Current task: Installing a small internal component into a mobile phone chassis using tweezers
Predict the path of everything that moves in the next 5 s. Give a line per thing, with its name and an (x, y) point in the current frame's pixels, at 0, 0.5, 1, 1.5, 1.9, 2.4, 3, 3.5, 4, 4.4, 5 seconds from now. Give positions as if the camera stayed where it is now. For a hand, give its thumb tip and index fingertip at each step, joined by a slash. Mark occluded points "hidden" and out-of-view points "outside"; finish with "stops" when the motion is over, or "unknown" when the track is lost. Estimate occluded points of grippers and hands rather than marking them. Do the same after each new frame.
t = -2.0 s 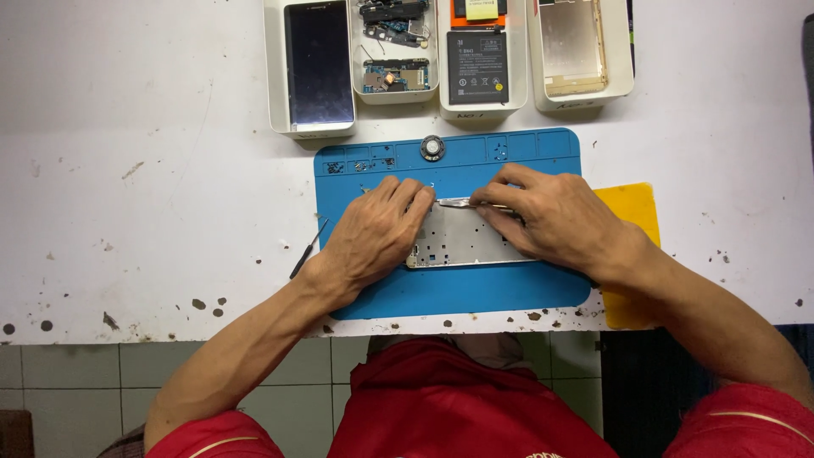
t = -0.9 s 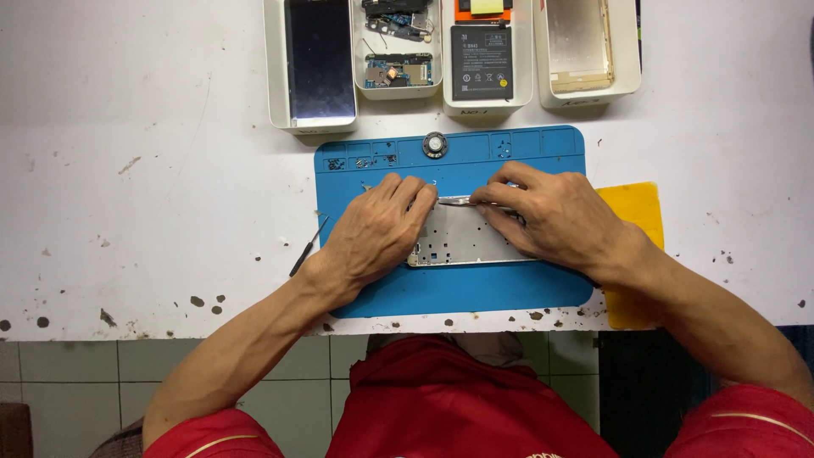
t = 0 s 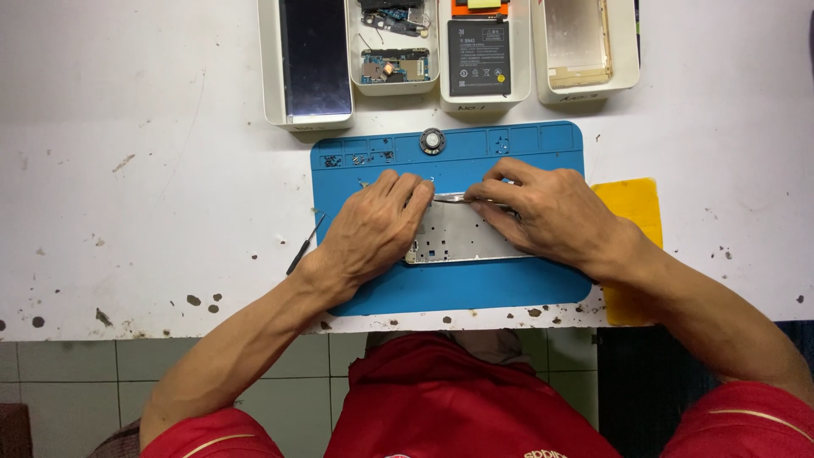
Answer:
slim metal tweezers: (474, 200) (474, 199) (473, 200) (473, 200) (474, 199) (530, 171) (524, 177) (529, 173) stops
left hand: (417, 195)/(419, 199) (415, 194)/(419, 198) (415, 194)/(419, 198) (414, 195)/(418, 199) (413, 194)/(419, 198) (398, 175)/(395, 194) (390, 197)/(391, 184) (367, 203)/(373, 186) (317, 210)/(328, 200) (362, 257)/(360, 251) (352, 247)/(354, 245)
right hand: (479, 198)/(475, 199) (475, 198)/(473, 199) (474, 200)/(472, 201) (476, 199)/(472, 200) (476, 197)/(474, 197) (533, 185)/(526, 167) (518, 209)/(503, 168) (521, 209)/(519, 171) stops

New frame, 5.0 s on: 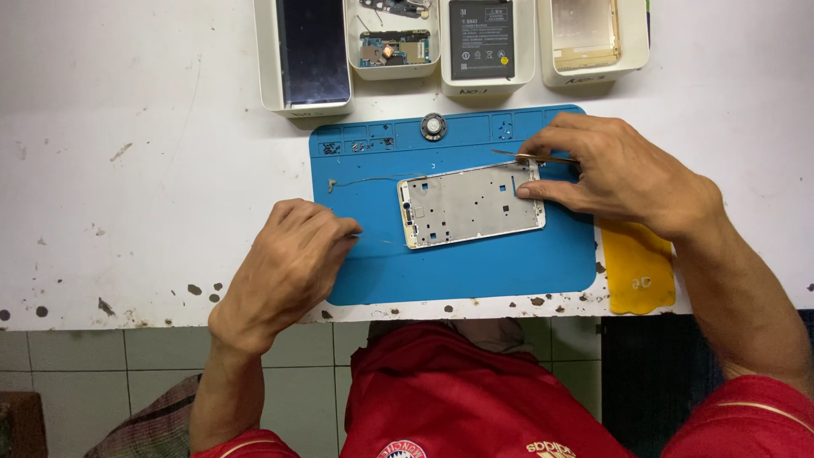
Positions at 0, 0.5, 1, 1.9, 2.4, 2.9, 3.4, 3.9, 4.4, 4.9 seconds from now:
slim metal tweezers: (532, 158) (534, 158) (549, 131) (474, 177) (474, 170) (471, 171) stops
thin loose wire strand: (370, 237) (349, 253) (359, 275) stops
left hand: (352, 235)/(353, 233) (315, 266)/(313, 251) (289, 242)/(286, 204) (409, 180)/(410, 167) (407, 173)/(405, 176) (405, 171)/(396, 180) (401, 171)/(393, 183) (402, 172)/(395, 188) (401, 174)/(395, 188) (417, 176)/(418, 170)
right hand: (525, 196)/(519, 153) (526, 196)/(524, 154) (558, 148)/(547, 123) (468, 174)/(469, 172) (470, 169)/(472, 166) (475, 166)/(471, 166) (472, 169)/(467, 170) stops

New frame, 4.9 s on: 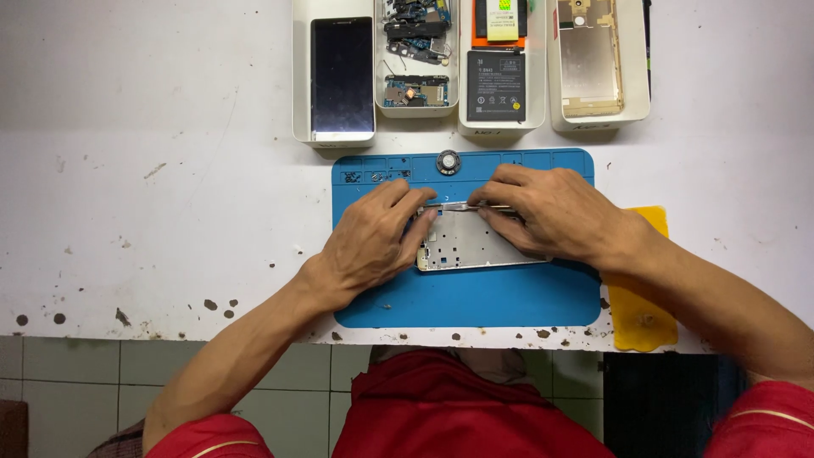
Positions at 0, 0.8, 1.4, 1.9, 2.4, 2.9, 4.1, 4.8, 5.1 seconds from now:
left hand: (433, 208)/(434, 202) (419, 203)/(424, 210) (415, 203)/(421, 214) (422, 202)/(419, 211) (421, 204)/(420, 212) (419, 203)/(419, 212) (416, 208)/(423, 213) (429, 207)/(438, 197) (425, 207)/(428, 210)

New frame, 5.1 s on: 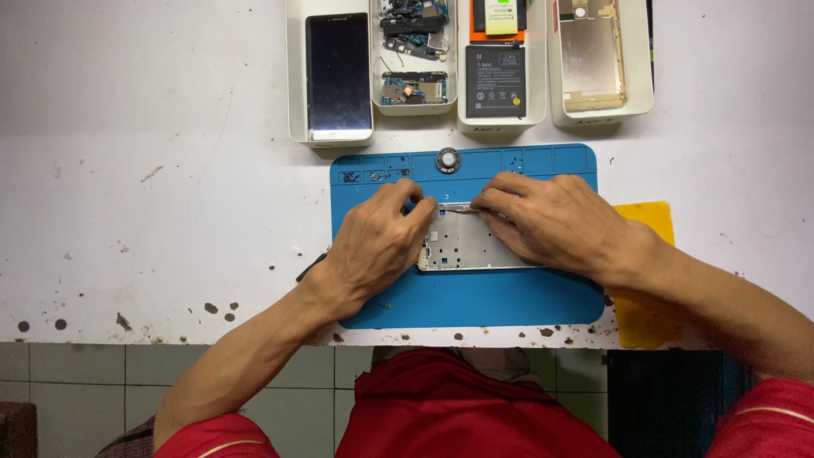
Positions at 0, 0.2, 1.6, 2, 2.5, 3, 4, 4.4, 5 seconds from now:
left hand: (424, 206)/(428, 208) (422, 208)/(426, 214) (409, 205)/(423, 217) (398, 208)/(423, 214) (412, 205)/(421, 214) (414, 206)/(421, 212) (418, 204)/(422, 212) stops

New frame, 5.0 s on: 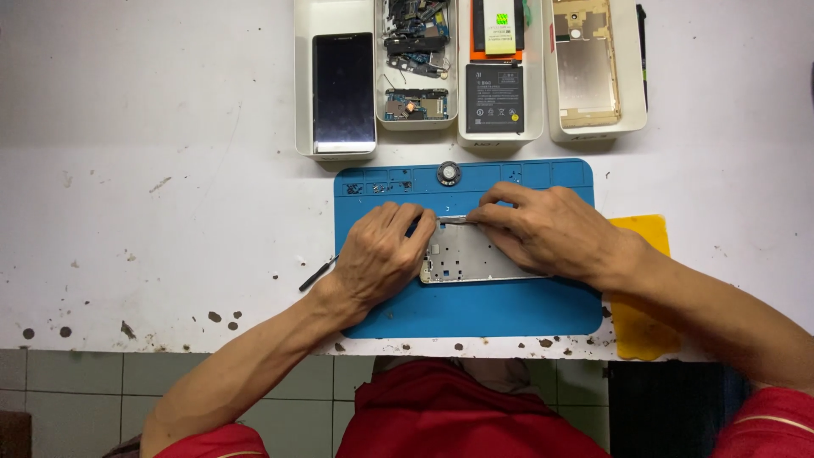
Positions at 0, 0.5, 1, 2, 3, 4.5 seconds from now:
slim metal tweezers: (474, 220) (474, 221) (474, 221) (447, 206) (453, 209) (480, 219)
left hand: (423, 218)/(423, 227) (424, 220)/(422, 227) (426, 219)/(421, 228) (423, 217)/(423, 224) (420, 215)/(422, 227) (420, 216)/(431, 208)
right hand: (483, 218)/(478, 224) (481, 221)/(480, 225) (478, 221)/(476, 219) (447, 214)/(447, 212) (444, 221)/(447, 216) (490, 216)/(479, 214)

